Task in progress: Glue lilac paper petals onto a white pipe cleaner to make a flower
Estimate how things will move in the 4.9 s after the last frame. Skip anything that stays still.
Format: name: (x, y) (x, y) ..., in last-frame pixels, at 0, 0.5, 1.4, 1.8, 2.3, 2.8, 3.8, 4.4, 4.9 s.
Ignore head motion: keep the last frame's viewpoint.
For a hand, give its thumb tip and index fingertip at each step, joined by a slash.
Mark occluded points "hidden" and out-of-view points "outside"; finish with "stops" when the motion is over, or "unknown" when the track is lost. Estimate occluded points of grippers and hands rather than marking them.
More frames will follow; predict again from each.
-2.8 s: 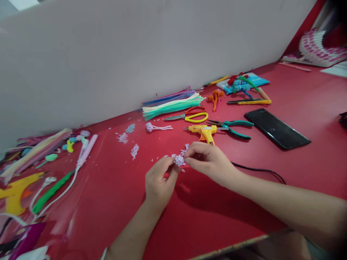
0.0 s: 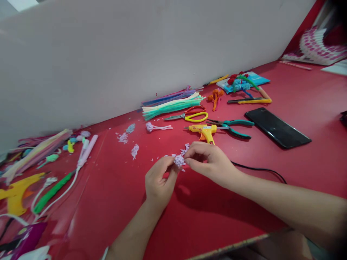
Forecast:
lilac flower on pipe cleaner stem: (179, 161) (180, 161) (170, 155) (165, 152) (162, 152) (161, 152) (160, 152) (161, 152) (159, 150)
small yellow hot glue gun: (204, 131) (204, 131) (204, 133) (202, 125) (191, 155) (191, 159) (188, 160) (187, 160) (182, 161)
left hand: (178, 166)/(180, 162) (179, 167)/(180, 163) (171, 158)/(173, 161) (168, 156)/(170, 157) (165, 157)/(164, 158) (165, 156)/(164, 161) (164, 156)/(164, 161) (165, 156)/(164, 161) (163, 154)/(161, 159)
right hand: (188, 161)/(185, 165) (188, 160)/(186, 165) (203, 137)/(214, 141) (201, 136)/(200, 132) (190, 163)/(190, 162) (190, 166)/(195, 167) (189, 165)/(196, 168) stops

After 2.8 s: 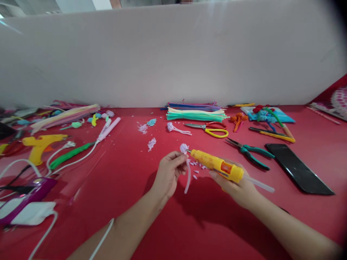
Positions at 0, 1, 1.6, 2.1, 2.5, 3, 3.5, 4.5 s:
lilac flower on pipe cleaner stem: (185, 152) (184, 151) (184, 151) (183, 149) (181, 149) (184, 151) (189, 153) (201, 164)
small yellow hot glue gun: (219, 166) (218, 166) (217, 166) (215, 165) (222, 151) (218, 149) stops
left hand: (188, 157)/(185, 160) (188, 156)/(185, 160) (187, 156)/(185, 160) (186, 154)/(183, 158) (184, 153)/(182, 158) (186, 154)/(184, 160) (191, 157)/(188, 163) (204, 170)/(201, 173)
right hand: (210, 173)/(213, 177) (209, 173)/(213, 178) (209, 173)/(214, 179) (208, 171)/(215, 179) (214, 158)/(214, 160) (219, 152)/(224, 157) (199, 170)/(197, 173) (209, 164)/(204, 164)

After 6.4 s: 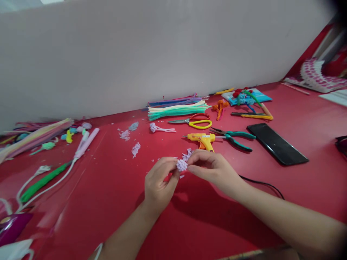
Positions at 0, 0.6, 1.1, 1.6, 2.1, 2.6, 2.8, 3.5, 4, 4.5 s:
lilac flower on pipe cleaner stem: (182, 165) (182, 166) (182, 166) (182, 166) (178, 162) (171, 155) (170, 154) (164, 152) stops
small yellow hot glue gun: (203, 139) (203, 139) (203, 139) (203, 139) (203, 140) (204, 135) (203, 135) (199, 160) (199, 164) (199, 163)
left hand: (177, 170)/(182, 168) (177, 169)/(181, 169) (177, 169)/(183, 170) (177, 170)/(183, 170) (178, 167)/(180, 168) (175, 160)/(178, 161) (173, 158)/(174, 160) (167, 157)/(167, 159) (168, 157)/(165, 161) (169, 158)/(166, 162)
right hand: (189, 168)/(187, 170) (189, 167)/(188, 170) (189, 167)/(188, 170) (188, 167)/(188, 169) (202, 145)/(209, 148) (205, 136)/(206, 142) (206, 137)/(204, 140) (192, 170)/(193, 168) (191, 172)/(196, 173) (191, 171)/(195, 171)

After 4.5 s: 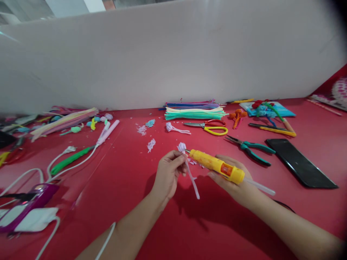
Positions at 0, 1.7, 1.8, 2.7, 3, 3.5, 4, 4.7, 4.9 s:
lilac flower on pipe cleaner stem: (183, 150) (181, 149) (182, 149) (185, 151) (186, 152) (194, 158) (200, 163) (193, 156) (197, 159)
small yellow hot glue gun: (218, 165) (216, 165) (217, 162) (221, 146) stops
left hand: (186, 156)/(183, 160) (186, 155)/(183, 159) (184, 154)/(182, 157) (188, 155)/(186, 161) (189, 156)/(187, 162) (196, 163)/(194, 167) (201, 169)/(197, 174) (197, 161)/(193, 165) (200, 165)/(196, 168)

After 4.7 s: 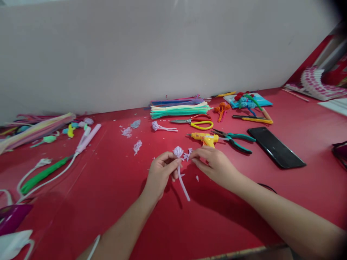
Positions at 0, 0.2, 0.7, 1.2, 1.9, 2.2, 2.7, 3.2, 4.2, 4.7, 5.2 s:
lilac flower on pipe cleaner stem: (178, 155) (182, 157) (185, 160) (186, 160) (183, 165) (183, 166) (184, 165) stops
left hand: (182, 159)/(179, 163) (185, 162)/(182, 166) (188, 165)/(186, 169) (187, 167)/(186, 170) (179, 169)/(185, 168) (180, 169)/(185, 168) (181, 170)/(185, 168) (188, 171)/(187, 170) (191, 172)/(188, 172) (191, 172)/(187, 172) (186, 170)/(189, 171)
right hand: (195, 159)/(191, 160) (194, 160)/(191, 156) (195, 161)/(192, 161) (195, 162)/(192, 163) (192, 166)/(192, 172) (191, 167)/(190, 172) (193, 164)/(192, 167) (196, 166)/(192, 161) (196, 168)/(193, 167) stops

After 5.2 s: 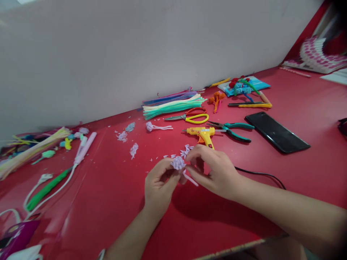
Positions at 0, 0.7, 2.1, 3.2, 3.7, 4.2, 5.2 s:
lilac flower on pipe cleaner stem: (178, 163) (171, 155) (160, 152) (160, 152) (159, 152) (159, 152) (154, 149)
small yellow hot glue gun: (203, 134) (204, 136) (191, 158) (192, 158) (192, 158) (192, 158) (198, 145)
left hand: (181, 170)/(183, 171) (174, 160)/(176, 161) (164, 155)/(164, 159) (164, 156)/(164, 159) (163, 156)/(163, 159) (163, 156)/(163, 159) (158, 152)/(157, 155)
right hand: (189, 168)/(188, 165) (203, 141)/(214, 143) (186, 166)/(189, 164) (188, 167)/(190, 164) (188, 166)/(191, 165) (188, 167)/(191, 166) (192, 154)/(195, 154)

